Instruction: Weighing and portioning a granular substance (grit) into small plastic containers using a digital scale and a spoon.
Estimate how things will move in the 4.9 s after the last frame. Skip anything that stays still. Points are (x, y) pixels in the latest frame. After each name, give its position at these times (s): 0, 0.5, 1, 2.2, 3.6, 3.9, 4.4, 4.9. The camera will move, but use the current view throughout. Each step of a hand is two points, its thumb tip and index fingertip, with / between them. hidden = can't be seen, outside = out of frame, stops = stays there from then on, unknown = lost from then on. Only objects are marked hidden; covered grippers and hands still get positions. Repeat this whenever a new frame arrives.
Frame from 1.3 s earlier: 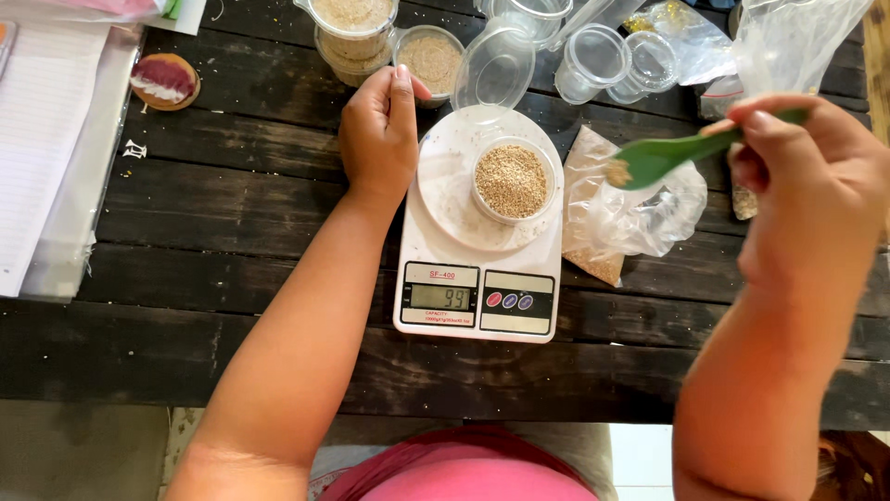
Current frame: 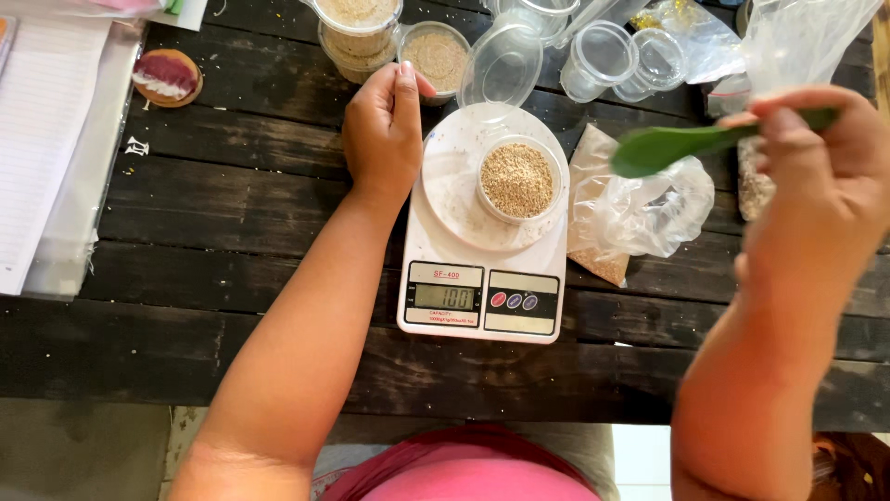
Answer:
green plastic spoon: (702, 141) (674, 192) (681, 189) (696, 190) stops
clear lidded cup of grit: (517, 181) (517, 181) (517, 181) (519, 179) (523, 148) (535, 157) (525, 166) (530, 176)
left hand: (405, 71)/(428, 105) (404, 69)/(427, 102) (463, 130)/(450, 58) (542, 231)/(510, 74) (489, 112)/(514, 150) (504, 131)/(531, 98) (497, 129)/(528, 107) (512, 128)/(532, 116)
right hand: (771, 114)/(764, 114) (701, 186)/(700, 163) (748, 172)/(752, 155) (654, 73)/(612, 29) (547, 149)/(533, 106) (582, 125)/(537, 98) (567, 139)/(536, 110) (561, 137)/(531, 116)

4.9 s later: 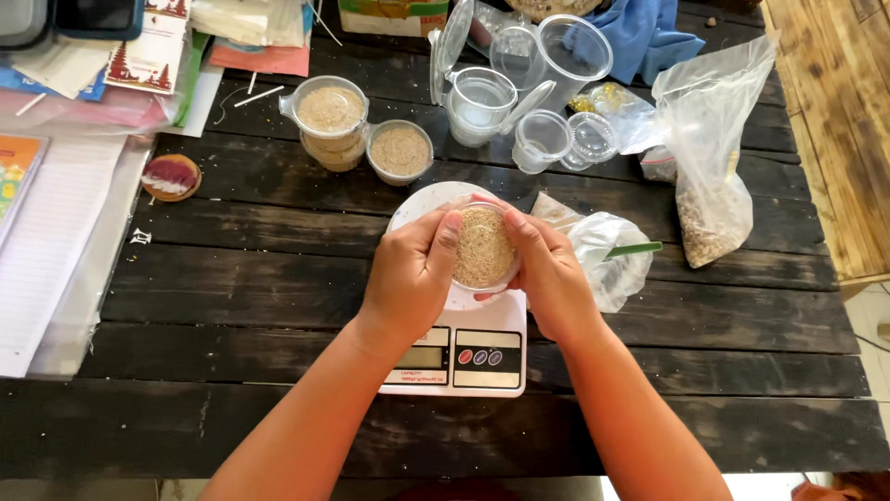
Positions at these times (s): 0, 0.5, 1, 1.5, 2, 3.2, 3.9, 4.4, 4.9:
clear lidded cup of grit: (481, 248) (482, 253) (477, 249) (450, 224) (458, 227) (452, 248) (465, 263) (479, 224) (484, 222)
left hand: (456, 212)/(477, 199) (460, 218)/(478, 200) (450, 217)/(460, 206) (410, 200)/(424, 185) (421, 204)/(437, 192) (448, 211)/(449, 202) (468, 224)/(467, 220) (451, 212)/(463, 224) (442, 213)/(447, 261)
right hand: (505, 213)/(481, 195) (501, 214)/(480, 194) (490, 225)/(484, 200) (467, 252)/(453, 222) (499, 225)/(481, 198) (487, 230)/(478, 214) (493, 231)/(487, 226) (512, 217)/(503, 192) (468, 258)/(484, 185)

